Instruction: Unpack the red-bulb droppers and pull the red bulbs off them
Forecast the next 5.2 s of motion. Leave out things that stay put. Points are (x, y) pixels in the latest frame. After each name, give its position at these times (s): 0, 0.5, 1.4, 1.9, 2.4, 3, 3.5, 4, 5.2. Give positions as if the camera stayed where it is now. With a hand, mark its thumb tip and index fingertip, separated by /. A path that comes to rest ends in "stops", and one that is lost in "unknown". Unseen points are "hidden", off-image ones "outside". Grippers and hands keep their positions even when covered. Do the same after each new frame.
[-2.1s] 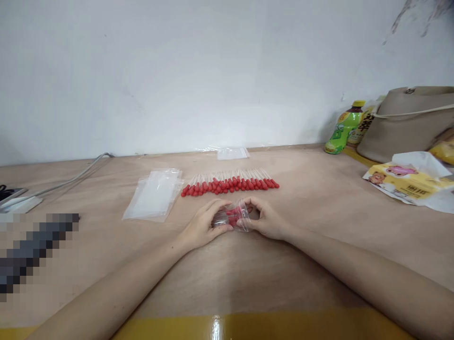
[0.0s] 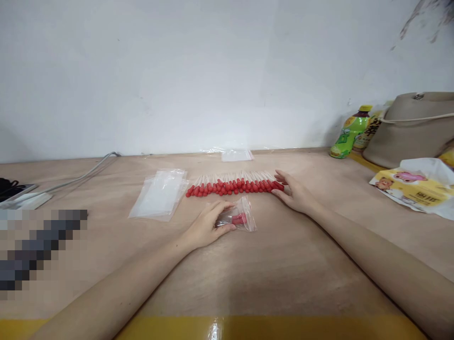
clear zip bag: (234, 215) (235, 215) (238, 217) (236, 216) (235, 216) (234, 217) (222, 225) (168, 180) (158, 192)
bunch of red-bulb droppers: (234, 220) (234, 220) (249, 210) (281, 161) (260, 180) hidden hidden hidden hidden
right hand: (274, 191)/(276, 170) (263, 202)/(262, 203) (252, 213)/(254, 207) (291, 160)/(288, 153) (263, 181)/(251, 179) (250, 227)/(241, 216) (253, 227)/(242, 218) stops

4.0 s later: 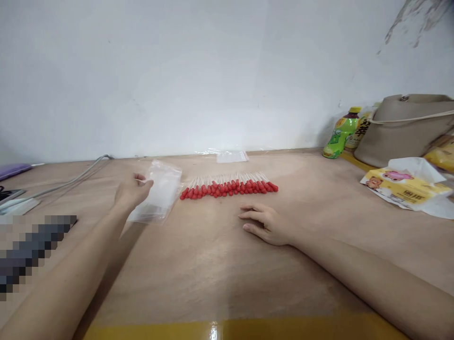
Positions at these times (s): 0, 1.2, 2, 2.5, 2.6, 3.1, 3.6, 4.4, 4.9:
clear zip bag: (162, 183) (151, 195) stops
red dropper bulb: (183, 195) (184, 193) (218, 211) (225, 207) (225, 206) (227, 209) (226, 211) (226, 213) (204, 206)
left hand: (153, 180)/(145, 181) (186, 189)/(180, 192) (218, 214)/(212, 217) (225, 210)/(224, 210) (229, 211)/(230, 204) (230, 212)/(232, 213) (231, 214)/(234, 215) (228, 215)/(232, 216) (212, 207)/(215, 204)
right hand: (247, 227)/(239, 218) (247, 228)/(239, 219) (251, 214)/(247, 195) (239, 209)/(236, 207) (239, 207)/(236, 208) (238, 211)/(239, 216) (238, 212)/(239, 218) (240, 215)/(239, 218) (246, 208)/(242, 206)

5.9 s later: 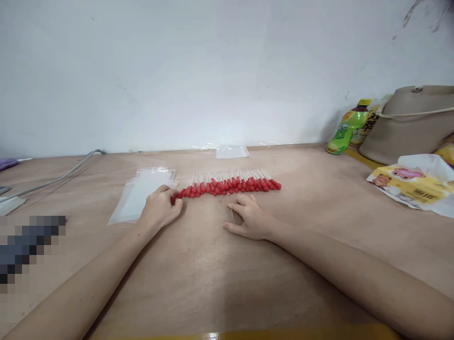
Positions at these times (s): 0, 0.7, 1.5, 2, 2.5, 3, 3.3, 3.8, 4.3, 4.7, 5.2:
red dropper bulb: (180, 194) (176, 186) (225, 212) (229, 215) (227, 217) (223, 218) (203, 194) (168, 189) (170, 191) stops
clear dropper tube: hidden (186, 175) (238, 213) (234, 215) (233, 216) (232, 217) (240, 203) (236, 201) (233, 210) stops
red dropper bulb: hidden hidden (186, 192) (186, 192) (186, 192) (186, 192) (186, 192) (186, 192) (185, 191) (185, 186) (212, 205)
clear dropper tube: hidden hidden hidden hidden hidden hidden hidden hidden hidden (193, 177) (228, 199)
left hand: (177, 199)/(180, 198) (175, 188)/(174, 189) (222, 218)/(229, 206) (231, 217)/(236, 211) (228, 220)/(233, 217) (220, 220)/(228, 215) (198, 197)/(204, 190) (177, 189)/(173, 187) (191, 193)/(184, 191) (183, 185)/(181, 189) (206, 210)/(207, 207)
right hand: (226, 227)/(226, 210) (237, 216)/(238, 202) (239, 214)/(239, 212) (238, 216)/(234, 217) (240, 217)/(237, 221) (247, 219)/(235, 219) (250, 206)/(243, 202) (243, 205)/(238, 206) (226, 224)/(230, 209) (228, 234)/(225, 211) (242, 207)/(247, 190)

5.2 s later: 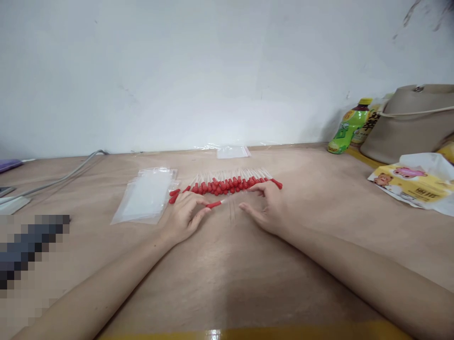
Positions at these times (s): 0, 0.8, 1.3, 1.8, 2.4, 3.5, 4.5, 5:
red dropper bulb: (214, 204) (226, 213) (229, 215) (227, 217) hidden (172, 190) stops
clear dropper tube: (230, 198) (234, 212) (235, 213) (235, 216) (241, 203) (237, 206) (239, 209) (239, 209)
red dropper bulb: (187, 189) (187, 189) (187, 189) (187, 189) (187, 189) (187, 189) (181, 177) (227, 211)
clear dropper tube: hidden (194, 180) (194, 180) (194, 180) (194, 180) (194, 180) (188, 160) (239, 210)
left hand: (207, 209)/(208, 206) (231, 218)/(235, 208) (230, 217)/(235, 210) (227, 219)/(233, 215) (202, 196)/(205, 192) (183, 186)/(178, 188) (181, 177)/(178, 181) (223, 215)/(224, 213)
right hand: (243, 206)/(248, 189) (240, 216)/(231, 209) (240, 215)/(230, 213) (242, 218)/(237, 219) (249, 206)/(244, 201) (233, 216)/(239, 211) (248, 200)/(243, 197) (244, 214)/(238, 205)

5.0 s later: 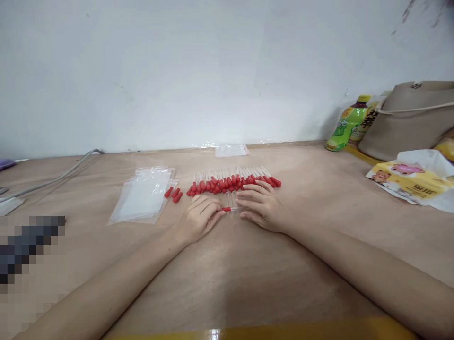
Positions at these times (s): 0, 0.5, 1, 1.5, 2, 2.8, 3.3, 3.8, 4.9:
red dropper bulb: (226, 210) (228, 213) (229, 215) (225, 216) (187, 176) hidden hidden (172, 192) (172, 192)
clear dropper tube: (237, 209) (234, 212) (234, 214) (234, 215) (241, 196) (238, 203) hidden hidden hidden
red dropper bulb: (189, 191) (189, 191) (189, 191) (189, 191) (189, 191) (189, 191) (191, 189) (224, 206) (232, 215)
clear dropper tube: hidden hidden hidden hidden hidden hidden (197, 178) (239, 203) (237, 215)
left hand: (222, 213)/(222, 212) (229, 216)/(233, 208) (229, 219)/(233, 215) (226, 220)/(230, 216) (187, 179)/(188, 176) (192, 185)/(185, 187) (194, 183)/(189, 190) (218, 208)/(216, 206) (234, 215)/(237, 217)
right hand: (243, 213)/(237, 204) (237, 216)/(232, 209) (240, 217)/(234, 216) (244, 217)/(237, 217) (249, 199)/(246, 196) (240, 205)/(239, 205) (237, 205)/(237, 199) (244, 210)/(239, 188) (241, 217)/(235, 219)

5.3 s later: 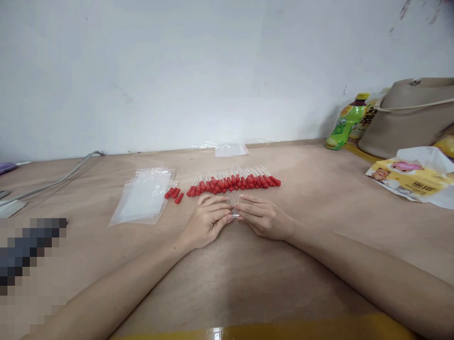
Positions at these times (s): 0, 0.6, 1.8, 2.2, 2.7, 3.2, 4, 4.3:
red dropper bulb: (231, 216) hidden (171, 182) (174, 191) hidden hidden hidden hidden
clear dropper tube: (236, 216) (235, 217) (245, 191) (244, 199) (241, 205) (241, 205) hidden hidden
red dropper bulb: (190, 192) (190, 192) (190, 192) (190, 192) (188, 191) (188, 183) (230, 212) (230, 210)
clear dropper tube: (196, 180) (196, 180) (196, 180) (196, 180) (196, 179) (195, 170) (236, 211) (235, 210)
left hand: (231, 217)/(236, 216) (231, 220)/(236, 214) (174, 180)/(178, 176) (181, 187)/(183, 186) (189, 191)/(184, 193) (185, 185)/(182, 186) (231, 216)/(234, 204) (231, 213)/(235, 206)
right hand: (242, 218)/(236, 219) (240, 219)/(234, 212) (255, 196)/(248, 192) (250, 199)/(244, 198) (239, 205)/(242, 201) (249, 196)/(246, 187) (241, 212)/(234, 206) (239, 214)/(231, 206)

